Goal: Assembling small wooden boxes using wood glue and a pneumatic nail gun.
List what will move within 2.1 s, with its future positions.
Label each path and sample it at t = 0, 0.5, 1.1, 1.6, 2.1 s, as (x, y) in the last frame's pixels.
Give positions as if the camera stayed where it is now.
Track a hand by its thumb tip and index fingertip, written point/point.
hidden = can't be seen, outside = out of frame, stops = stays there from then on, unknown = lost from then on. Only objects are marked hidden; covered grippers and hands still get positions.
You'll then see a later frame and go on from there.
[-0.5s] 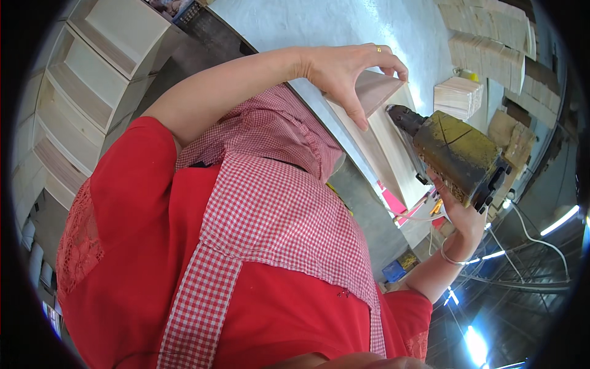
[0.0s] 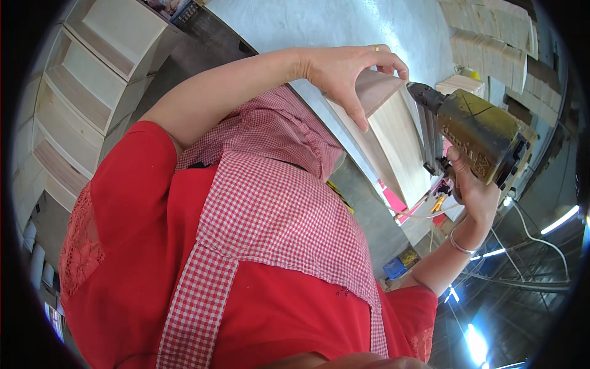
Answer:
yellow and black pneumatic nail gun: (472, 134) (470, 128) (450, 160) (449, 158) (481, 202)
rectangular wooden box frame: (392, 143) (390, 144) (385, 145) (383, 147) (374, 120)
left hand: (356, 124)/(401, 79) (356, 124)/(401, 79) (363, 102)/(391, 67) (359, 92)/(390, 67) (344, 59)/(348, 35)
right hand: (447, 154)/(466, 133) (445, 150)/(461, 129) (427, 185)/(441, 162) (423, 183)/(438, 160) (456, 202)/(462, 203)

